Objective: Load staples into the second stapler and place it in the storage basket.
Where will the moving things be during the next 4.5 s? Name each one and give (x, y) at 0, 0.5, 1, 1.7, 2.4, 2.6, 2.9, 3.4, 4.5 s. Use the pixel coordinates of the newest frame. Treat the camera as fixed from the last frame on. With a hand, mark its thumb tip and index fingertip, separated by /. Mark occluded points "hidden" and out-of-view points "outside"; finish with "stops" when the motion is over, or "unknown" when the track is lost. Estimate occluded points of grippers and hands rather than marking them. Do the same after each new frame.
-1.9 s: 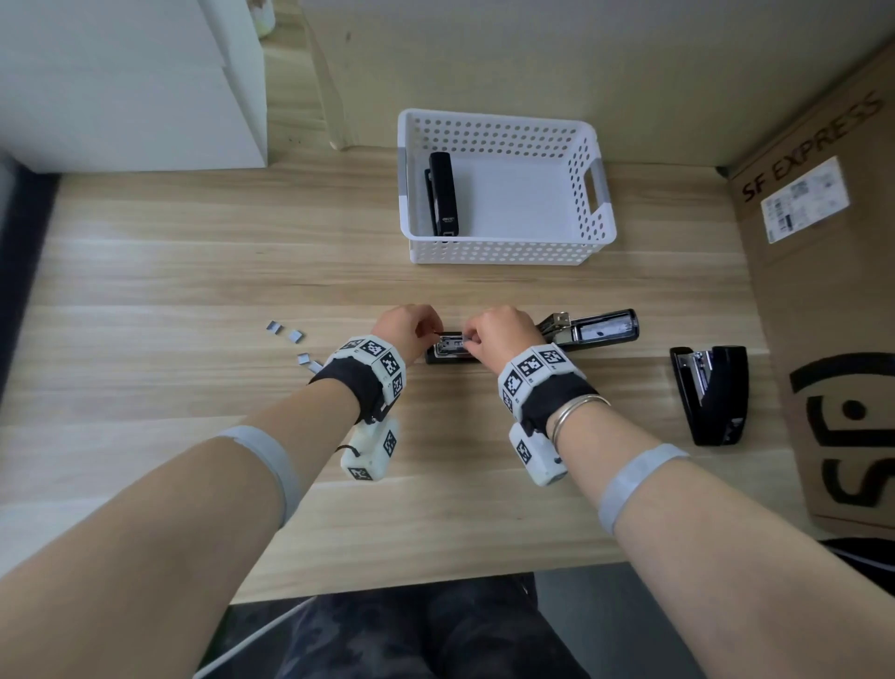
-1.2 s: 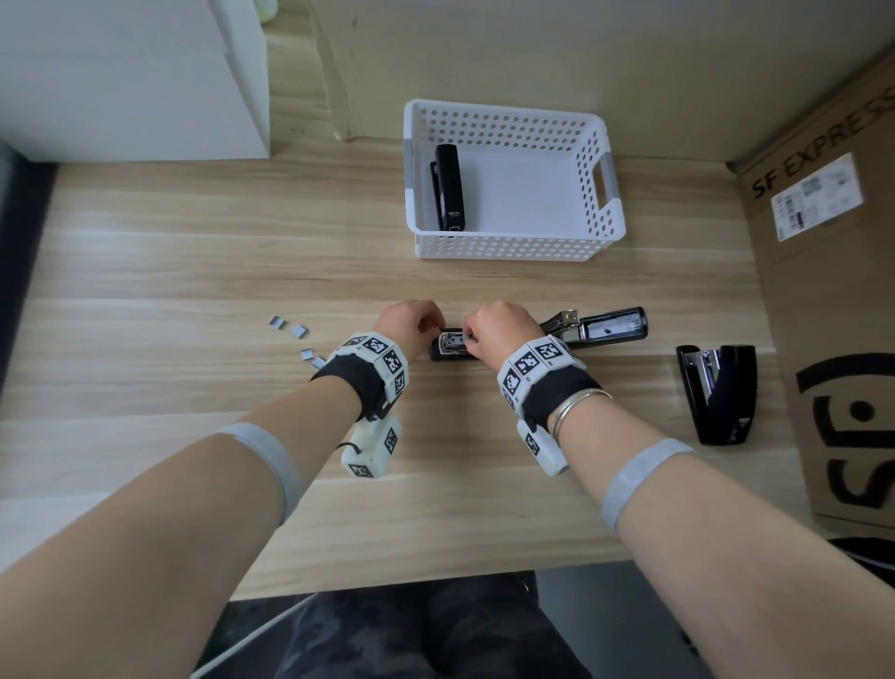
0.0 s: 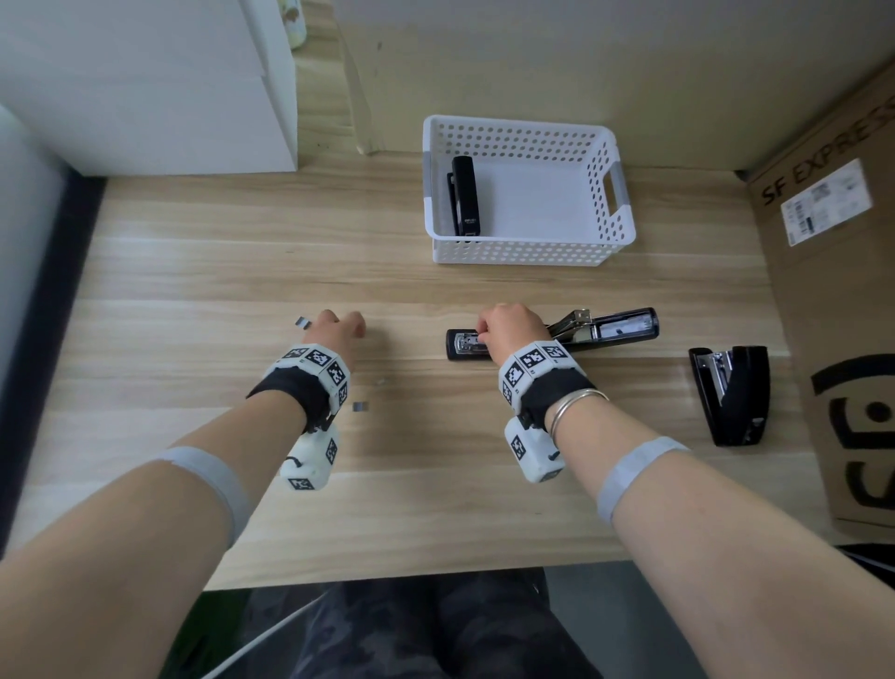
short staple strip: hidden hidden (459, 318) (468, 338) hidden hidden hidden hidden hidden
small staple piece: hidden hidden hidden hidden hidden hidden (405, 345) (408, 343) (466, 338)
left hand: (331, 354)/(357, 334) (411, 339)/(422, 328) (455, 326)/(458, 300) (433, 342)/(456, 332) (431, 332)/(457, 325) (428, 334)/(455, 327) (370, 322)/(393, 319) (405, 344)/(410, 338) (439, 335)/(458, 330)
right hand: (483, 330)/(481, 331) (473, 333)/(470, 332) (459, 325)/(456, 315) (481, 332)/(478, 336) (473, 333)/(477, 336) (500, 332)/(495, 332) (506, 324)/(498, 324) (504, 324)/(494, 329) (474, 339)/(474, 340)

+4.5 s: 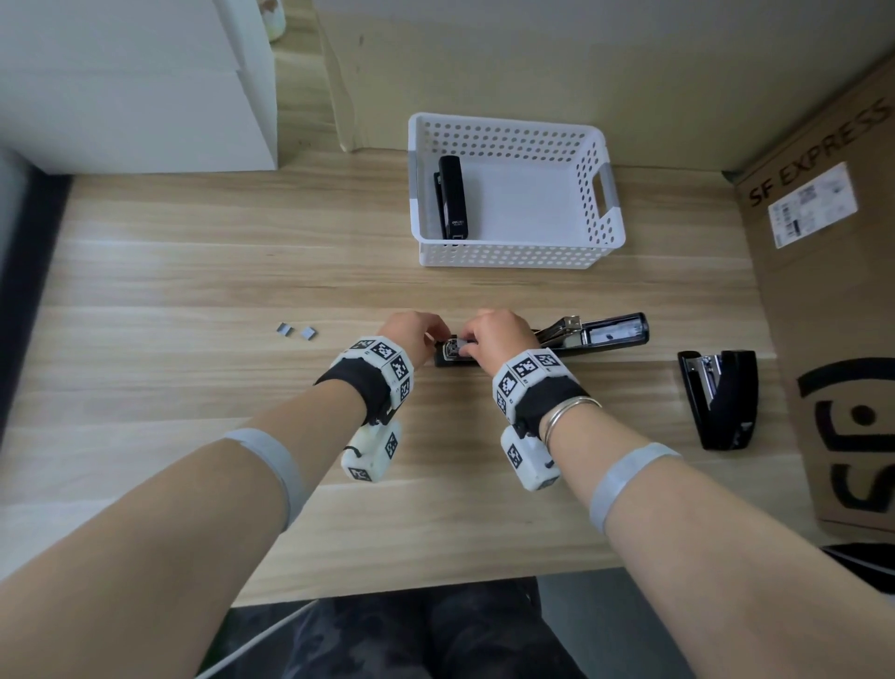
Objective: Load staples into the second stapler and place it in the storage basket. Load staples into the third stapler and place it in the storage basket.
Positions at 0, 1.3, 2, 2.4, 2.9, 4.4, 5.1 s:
large dark grey stapler: (543, 340) (532, 351) (465, 348) (484, 346) (485, 326) (502, 193) (502, 193)
glossy black stapler: (720, 398) (720, 398) (720, 398) (720, 398) (720, 398) hidden (704, 372)
left hand: (426, 341)/(446, 335) (441, 361)/(447, 337) (444, 360)/(442, 336) (436, 343)/(444, 329) (416, 255)/(433, 248) (459, 196)/(467, 197) (540, 329)/(549, 330)
right hand: (462, 345)/(462, 346) (626, 351)/(613, 330) (458, 359)/(465, 338) (485, 366)/(486, 326) (513, 351)/(519, 331) (586, 205)/(601, 199) (713, 381)/(730, 349)

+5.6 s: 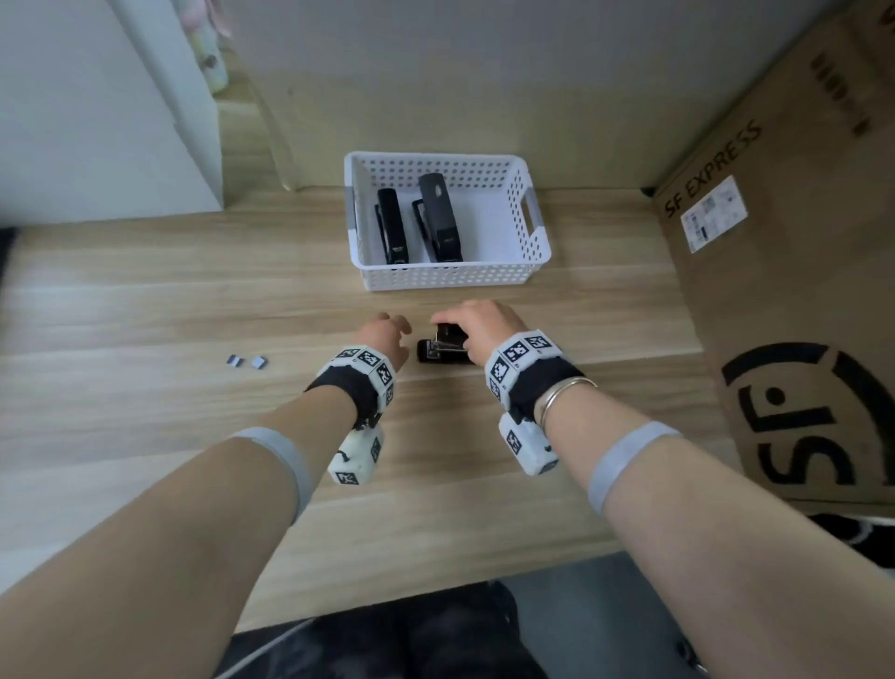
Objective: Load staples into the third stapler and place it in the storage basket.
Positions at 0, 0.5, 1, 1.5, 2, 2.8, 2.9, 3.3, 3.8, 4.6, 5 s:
short staple strip: (259, 363) (259, 363) (259, 363) (259, 363) (295, 356) (356, 345) (368, 346) (377, 351) (369, 362) hidden hidden
left hand: (401, 347)/(406, 329) (416, 365)/(411, 349) (417, 364)/(410, 356) (413, 365)/(407, 354) (298, 362)/(294, 339) (358, 348)/(354, 325) (376, 349)/(363, 320) (377, 365)/(371, 342) (361, 366)/(360, 354) (263, 346)/(254, 324) (246, 354)/(250, 345)
right hand: (478, 338)/(431, 313) (489, 337)/(482, 327) (497, 359)/(497, 348) (495, 362)/(497, 352) (482, 321)/(472, 322) (370, 344)/(362, 331) (367, 349)/(367, 338) (378, 355)/(379, 351) (376, 354)/(378, 356) (396, 342)/(392, 343) (388, 342)/(384, 348)

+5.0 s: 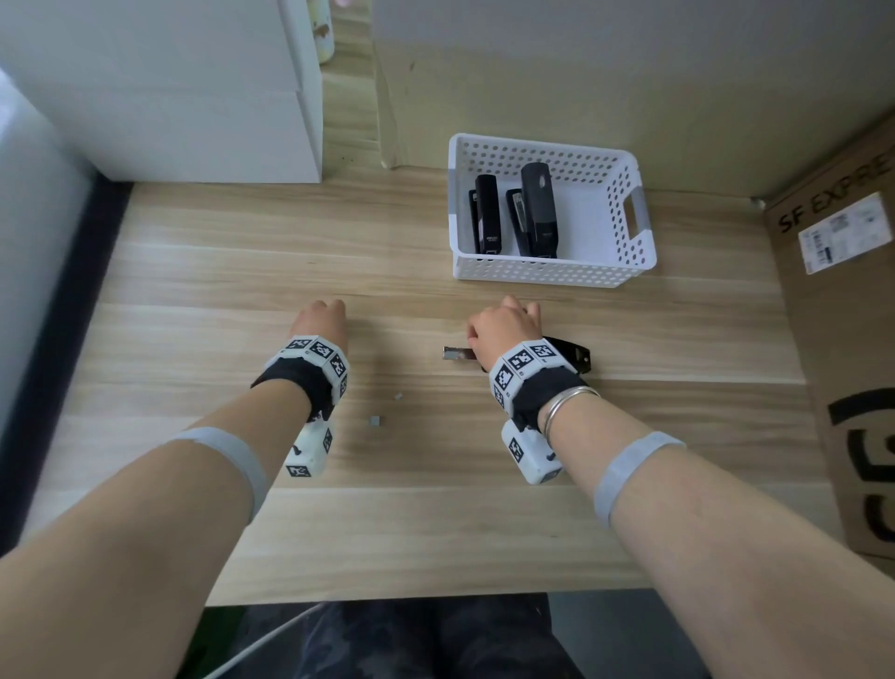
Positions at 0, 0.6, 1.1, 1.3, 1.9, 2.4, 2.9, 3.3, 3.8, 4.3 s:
short staple strip: hidden (454, 328) (455, 351) (453, 351) hidden hidden hidden hidden hidden hidden
left hand: (335, 328)/(338, 320) (453, 338)/(448, 327) (400, 361)/(418, 356) (393, 380)/(410, 373) (405, 386)/(403, 378) (400, 377)/(416, 379) (443, 338)/(447, 331) (445, 333)/(442, 322) (439, 349)/(446, 344) (440, 348)/(445, 345)
right hand: (478, 334)/(471, 339) (461, 328)/(460, 318) (458, 345)/(459, 349) (457, 342)/(458, 349) (483, 344)/(484, 339) (486, 339)/(483, 340) (446, 332)/(445, 320) (451, 329)/(452, 322) (464, 346)/(467, 349) (462, 345)/(465, 347)

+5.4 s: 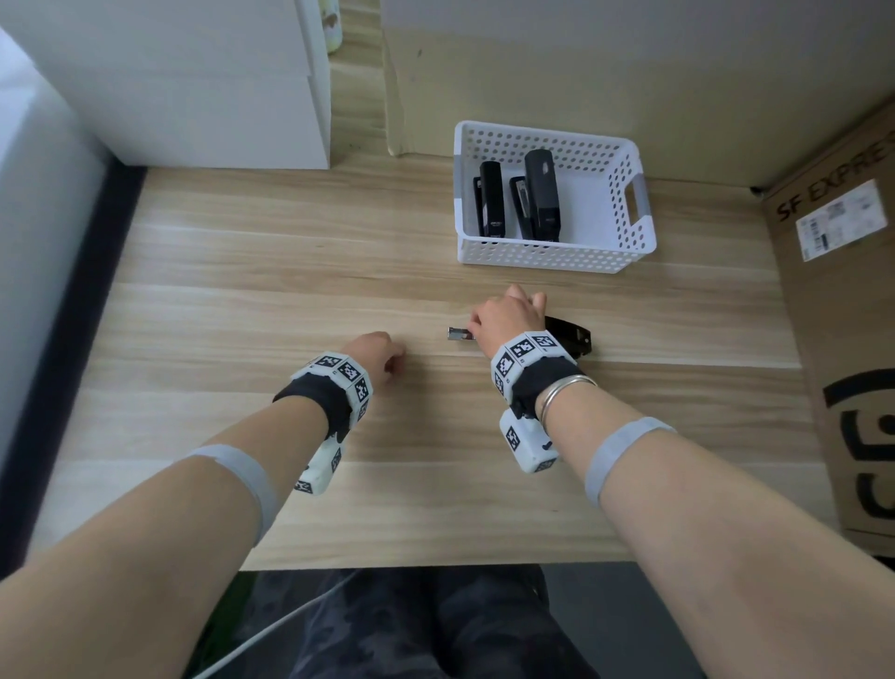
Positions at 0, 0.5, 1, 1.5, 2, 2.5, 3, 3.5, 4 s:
glossy black stapler: (540, 337) (541, 334) (542, 334) (540, 335) (541, 335) (539, 336) (540, 336) (540, 337) (609, 211)
short staple strip: hidden (448, 317) (459, 333) (459, 333) hidden hidden hidden hidden hidden
left hand: (386, 372)/(394, 368) (444, 324)/(448, 314) (438, 320)/(429, 332) (443, 325)/(436, 339) (435, 321)/(436, 336) (449, 328)/(448, 345) (491, 328)/(495, 346) (501, 277)/(498, 290) (484, 179)/(479, 175)
right hand: (481, 316)/(476, 331) (453, 315)/(450, 318) (465, 331)/(468, 333) (459, 325)/(464, 332) (469, 323)/(474, 324) (576, 352)/(575, 343) (576, 355)/(578, 349) (557, 347)/(557, 324) (608, 223)/(631, 218)

